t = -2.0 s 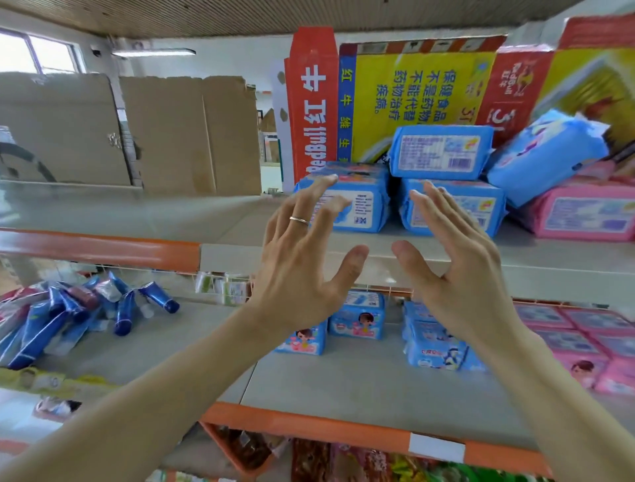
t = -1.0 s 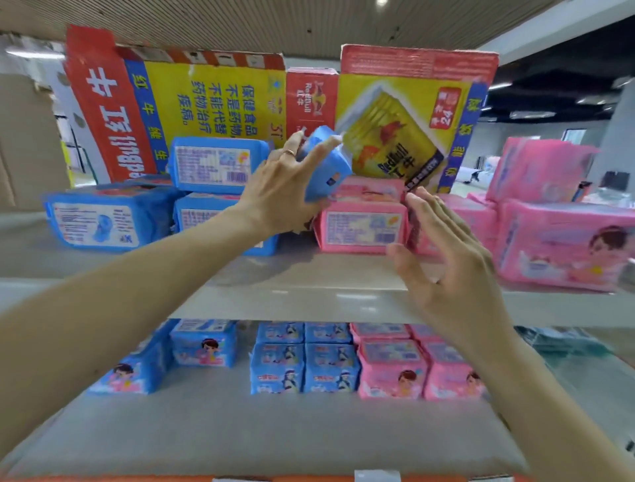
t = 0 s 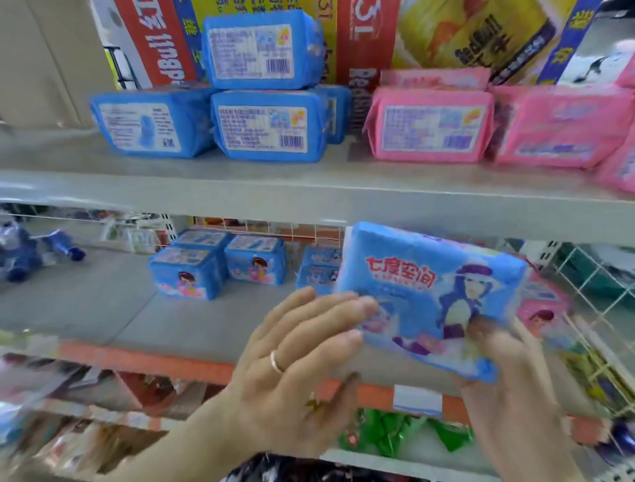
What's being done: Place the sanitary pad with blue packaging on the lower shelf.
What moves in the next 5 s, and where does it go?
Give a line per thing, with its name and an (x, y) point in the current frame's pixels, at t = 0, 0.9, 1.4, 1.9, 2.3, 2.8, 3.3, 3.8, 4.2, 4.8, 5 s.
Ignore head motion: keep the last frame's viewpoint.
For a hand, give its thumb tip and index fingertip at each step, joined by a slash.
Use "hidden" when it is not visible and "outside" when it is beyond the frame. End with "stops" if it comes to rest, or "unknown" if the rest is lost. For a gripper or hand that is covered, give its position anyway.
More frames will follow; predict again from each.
blue sanitary pad pack with red lettering: (429, 298) (268, 330) (235, 338) (280, 324) (308, 325) (320, 316) stops
left hand: (359, 359)/(362, 317) (247, 342)/(254, 316) (222, 320)/(219, 351) (261, 336)/(271, 311) (288, 338)/(292, 325) (302, 331)/(303, 318) (299, 327)/(299, 318) (302, 325)/(301, 318) (302, 324)/(301, 317) (303, 323)/(289, 301) (289, 324)/(272, 301)
right hand: (457, 341)/(438, 293) (300, 348)/(302, 312) (277, 341)/(278, 377) (304, 351)/(300, 341) (323, 349)/(334, 325) (333, 334)/(338, 318) (337, 328)/(338, 316) (333, 322)/(340, 317) (332, 322)/(337, 317) (334, 329)/(341, 318) (335, 324)/(364, 299)

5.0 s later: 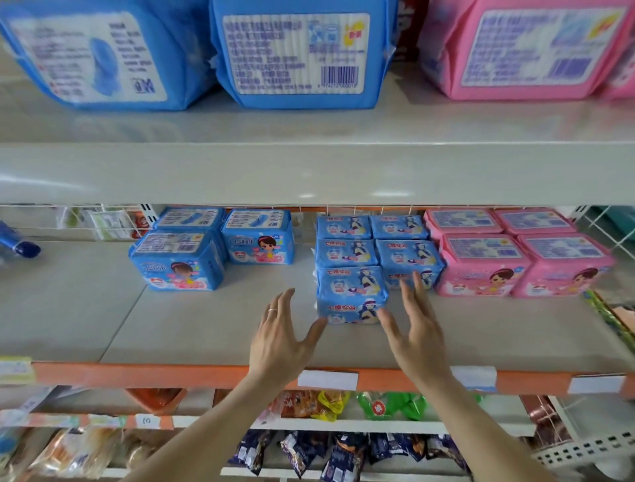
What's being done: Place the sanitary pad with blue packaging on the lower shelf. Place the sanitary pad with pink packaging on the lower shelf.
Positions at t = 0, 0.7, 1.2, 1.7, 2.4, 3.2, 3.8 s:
left hand: (325, 315)/(293, 286) (276, 330)/(267, 280) (225, 333)/(221, 273) (247, 330)/(240, 260) (423, 357)/(393, 244) outside outside
right hand: (378, 309)/(403, 275) (327, 323)/(354, 275) (284, 328)/(308, 275) (306, 325)/(332, 259) (516, 333)/(514, 235) outside outside

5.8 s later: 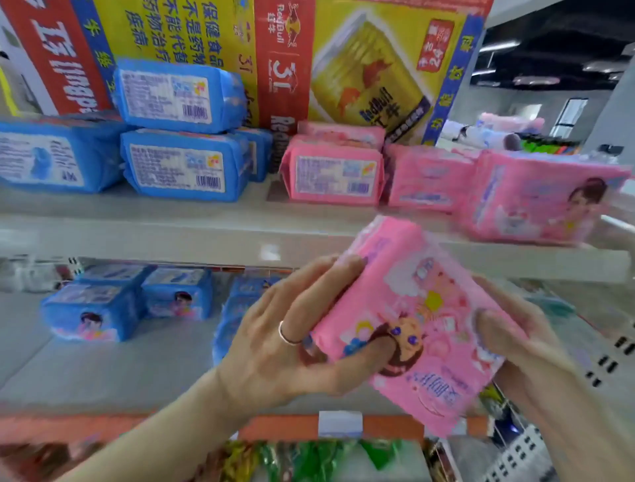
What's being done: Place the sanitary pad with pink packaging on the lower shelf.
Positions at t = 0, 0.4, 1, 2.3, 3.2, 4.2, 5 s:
pink sanitary pad pack: hidden (365, 391) (264, 420) (411, 358) (446, 355) (440, 351) (440, 353)

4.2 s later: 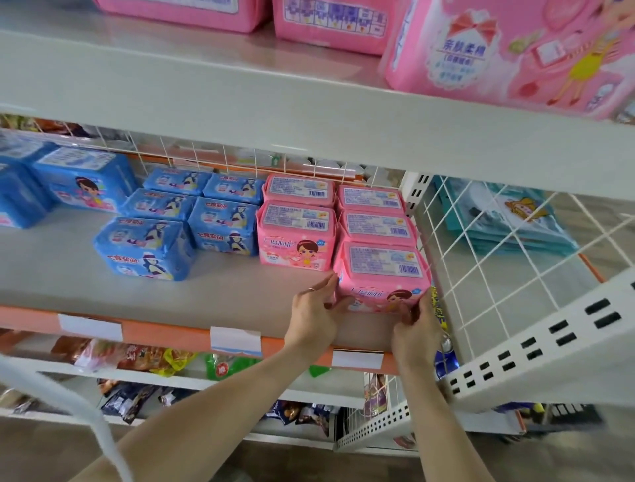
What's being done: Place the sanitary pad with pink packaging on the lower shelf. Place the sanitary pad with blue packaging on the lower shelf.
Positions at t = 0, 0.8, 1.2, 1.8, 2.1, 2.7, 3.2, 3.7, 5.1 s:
left hand: (351, 301)/(334, 276) (297, 334)/(294, 292) unknown
right hand: (405, 324)/(419, 282) (352, 318)/(387, 278) unknown

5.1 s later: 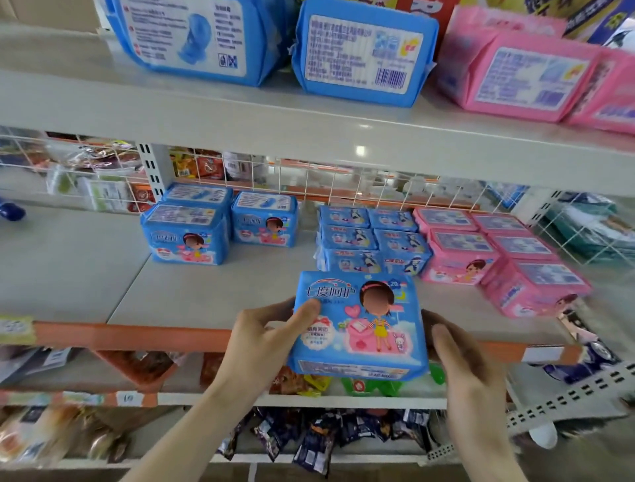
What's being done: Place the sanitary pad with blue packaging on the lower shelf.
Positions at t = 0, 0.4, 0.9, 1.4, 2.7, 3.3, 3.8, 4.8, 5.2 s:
blue sanitary pad pack with cartoon girl: (359, 324) (377, 322) (322, 307) (306, 281) (261, 251) (262, 238) (267, 240) (258, 239) (260, 241)
left hand: (315, 304)/(322, 304) (347, 311)/(339, 284) (284, 329)/(290, 289) (267, 296)/(261, 260) (227, 255)/(216, 268) (162, 256)/(140, 225) (168, 259)/(147, 233) (169, 235)/(160, 210) (150, 233)/(139, 213)
right hand: (440, 326)/(417, 317) (429, 337)/(431, 312) (371, 329)/(377, 287) (346, 303)/(352, 268) (270, 264)/(291, 242) (275, 253)/(287, 230) (279, 257)/(288, 240) (260, 246)/(281, 221) (261, 244)/(283, 210)

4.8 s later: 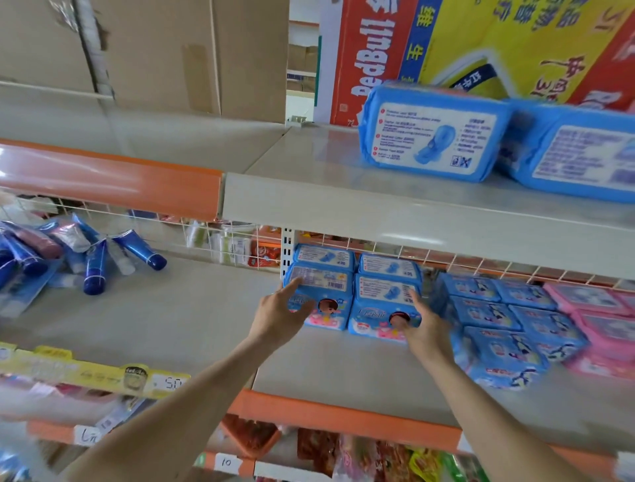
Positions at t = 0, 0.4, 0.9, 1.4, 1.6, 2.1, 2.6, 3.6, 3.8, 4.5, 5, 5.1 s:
blue sanitary pad pack with cartoon girl: (435, 131) (435, 131) (435, 131) (435, 131) (435, 131) (435, 131) (429, 133) (609, 198) (583, 351) (575, 443) (530, 472) (549, 466)
left hand: (311, 301)/(299, 274) (300, 299)/(285, 277) (368, 358)/(345, 313) (613, 459)/(526, 329) outside/(622, 280) outside/(557, 172) (441, 77)/(421, 35) (607, 232)/(517, 127) outside/(570, 371) outside (512, 431)/outside (549, 451)/outside
right hand: (393, 317)/(412, 291) (399, 316)/(420, 282) (414, 354)/(427, 300) outside outside outside (515, 105)/(527, 66) outside outside outside outside outside

